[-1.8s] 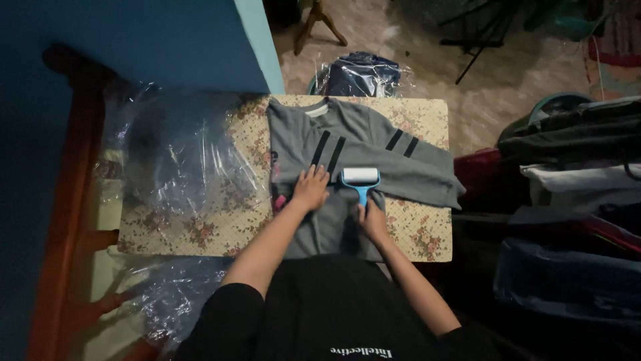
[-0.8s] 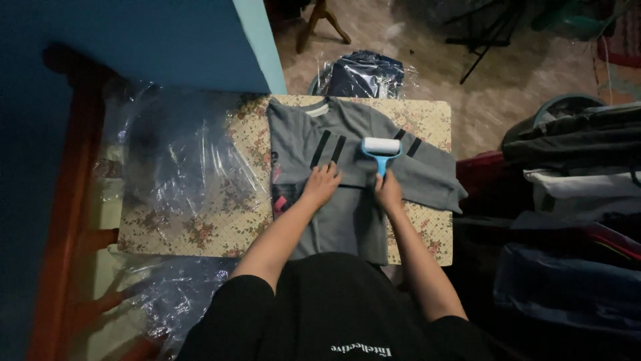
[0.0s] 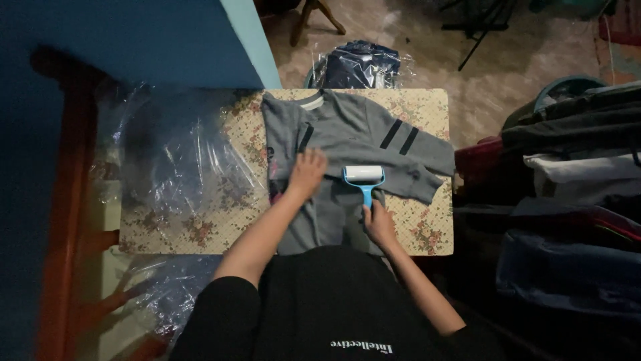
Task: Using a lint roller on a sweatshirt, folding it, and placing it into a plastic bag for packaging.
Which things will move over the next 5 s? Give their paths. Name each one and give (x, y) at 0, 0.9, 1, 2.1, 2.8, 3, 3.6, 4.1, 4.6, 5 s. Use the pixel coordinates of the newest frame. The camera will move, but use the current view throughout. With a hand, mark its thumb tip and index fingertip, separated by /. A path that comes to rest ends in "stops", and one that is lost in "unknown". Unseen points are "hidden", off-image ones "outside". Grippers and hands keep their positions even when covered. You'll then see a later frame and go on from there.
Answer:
blue lint roller: (365, 180) (397, 182) (396, 169) (231, 171) stops
left hand: (320, 173)/(323, 159) (325, 194)/(338, 177) (342, 193)/(341, 180) (244, 191)/(224, 185) (293, 218)/(280, 212) (293, 229)/(287, 230) (289, 217)/(278, 209) (296, 227)/(290, 224) (297, 224)/(297, 216) (296, 223)/(295, 212)
right hand: (364, 205)/(367, 203) (391, 201)/(394, 202) (390, 185)/(393, 188) (417, 177)/(425, 164) (286, 293)/(283, 279) (276, 281)/(277, 263) (383, 181)/(389, 179) (350, 187)/(353, 183) (304, 191)/(310, 189) (314, 180)/(313, 180)

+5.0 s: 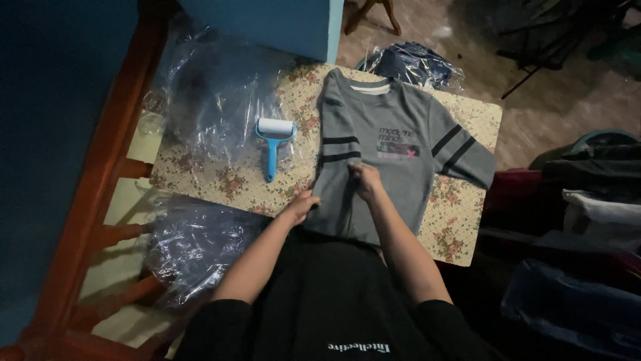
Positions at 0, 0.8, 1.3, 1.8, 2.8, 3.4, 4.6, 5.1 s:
left hand: (325, 199)/(324, 190) (327, 164)/(334, 172) (336, 131)/(332, 134) (332, 115)/(319, 112) (332, 121)/(328, 117) (333, 149)/(326, 143) (325, 208)/(317, 209) (324, 220)/(320, 219)
right hand: (349, 163)/(348, 164) (358, 157)/(355, 157) (360, 155)/(368, 153) (360, 153)/(362, 153) (356, 163)/(368, 148) (352, 180)/(358, 173) (352, 216)/(355, 208) (353, 220)/(357, 213)

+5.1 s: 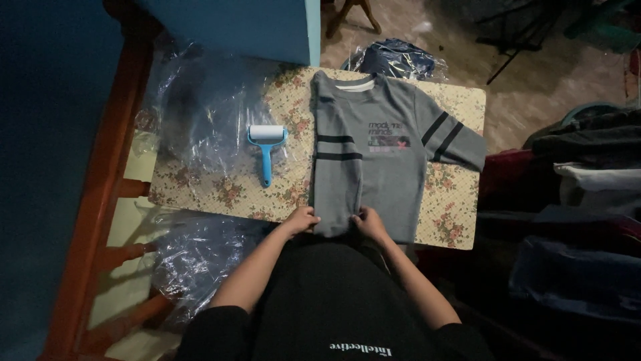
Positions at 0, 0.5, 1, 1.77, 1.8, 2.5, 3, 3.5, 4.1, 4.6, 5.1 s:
blue lint roller: (266, 143) (266, 143) (266, 143) (266, 143) (266, 143) (266, 143) (266, 143) (266, 143) (266, 143) (267, 138) (342, 182)
gray sweatshirt with black stripes: (373, 158) (373, 157) (371, 157) (374, 154) (375, 153) stops
left hand: (323, 219)/(319, 219) (320, 204)/(310, 196) (323, 182)/(312, 173) (328, 169)/(320, 159) (328, 169)/(320, 159) (329, 167)/(323, 156) (328, 179)/(319, 176) (323, 191)/(312, 187) (318, 212)/(311, 210) (279, 171)/(267, 163) (336, 217)/(335, 208)
right hand: (352, 216)/(356, 210) (376, 199)/(392, 187) (402, 169)/(419, 151) (397, 123)/(405, 105) (391, 121)/(403, 102) (381, 105)/(385, 84) (376, 114)/(390, 95) (373, 189)/(387, 170) (351, 196)/(360, 190) (352, 205)/(359, 200) (334, 199)/(344, 194)

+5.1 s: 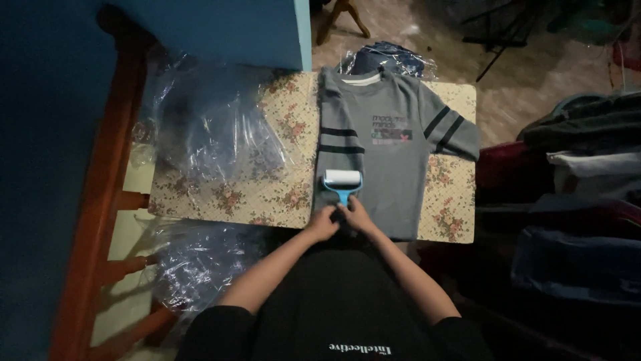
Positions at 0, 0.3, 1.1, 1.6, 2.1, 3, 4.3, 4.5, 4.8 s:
blue lint roller: (343, 186) (341, 191) (340, 169) (375, 140) (399, 138) (421, 105) (343, 186) (344, 174) (350, 110)
left hand: (339, 221)/(337, 212) (324, 229)/(326, 204) (318, 231)/(325, 202) (328, 202)/(320, 188) (322, 169)/(321, 150) (341, 161)/(324, 142) (343, 228)/(342, 225) (336, 236)/(334, 227) (333, 235)/(342, 224)
right hand: (336, 203)/(345, 197) (340, 216)/(346, 204) (339, 196)/(350, 184) (376, 170)/(380, 158) (401, 159)/(410, 155) (418, 129)/(428, 125) (343, 210)/(348, 206) (342, 198)/(348, 197) (347, 128)/(354, 126)

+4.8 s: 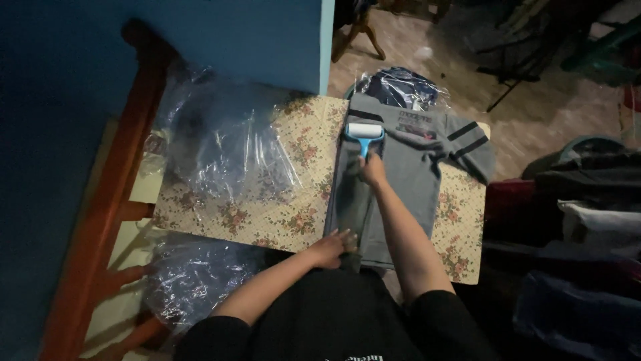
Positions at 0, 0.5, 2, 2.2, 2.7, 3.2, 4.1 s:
blue lint roller: (365, 137) (403, 174) (336, 189) (321, 173) (275, 164) stops
gray sweatshirt with black stripes: (393, 178) (385, 180) (388, 180) (388, 180) (383, 182) (385, 179) (373, 183)
left hand: (337, 264)/(347, 253) (331, 209)/(324, 195) (346, 207)/(341, 210) (323, 190)/(323, 193) (277, 176)/(276, 175) (326, 154)/(322, 141) (371, 110)/(360, 110)
right hand: (360, 156)/(366, 153) (397, 197)/(402, 196) (338, 222)/(344, 221) (358, 202)/(365, 194) (471, 173)/(467, 182) (463, 145)/(488, 148) (413, 243)/(409, 234)

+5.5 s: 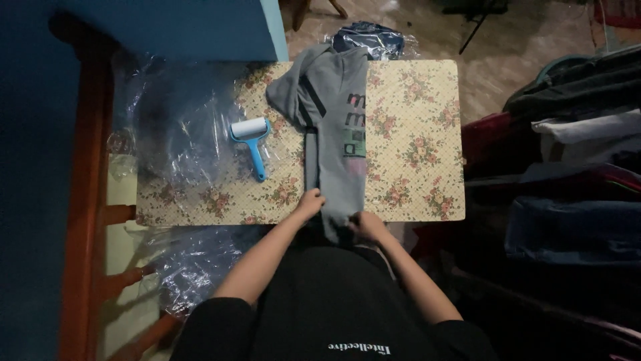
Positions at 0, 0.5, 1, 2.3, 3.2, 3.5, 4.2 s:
blue lint roller: (251, 139) (251, 139) (251, 139) (251, 139) (251, 139) (251, 139) (306, 165)
gray sweatshirt with black stripes: (334, 138) (334, 138) (336, 137) (330, 124) (329, 120) (324, 124) (329, 128)
left hand: (325, 199)/(322, 199) (316, 205)/(313, 208) (328, 214)/(319, 220) (302, 114)/(299, 121) (274, 72)/(266, 68) (237, 120)/(223, 113) (329, 177)/(322, 180)
right hand: (348, 225)/(352, 221) (357, 209)/(363, 192) (371, 210)/(373, 200) (363, 66)/(362, 61) (336, 123)/(342, 100) (338, 122)/(342, 100) (324, 190)/(324, 175)

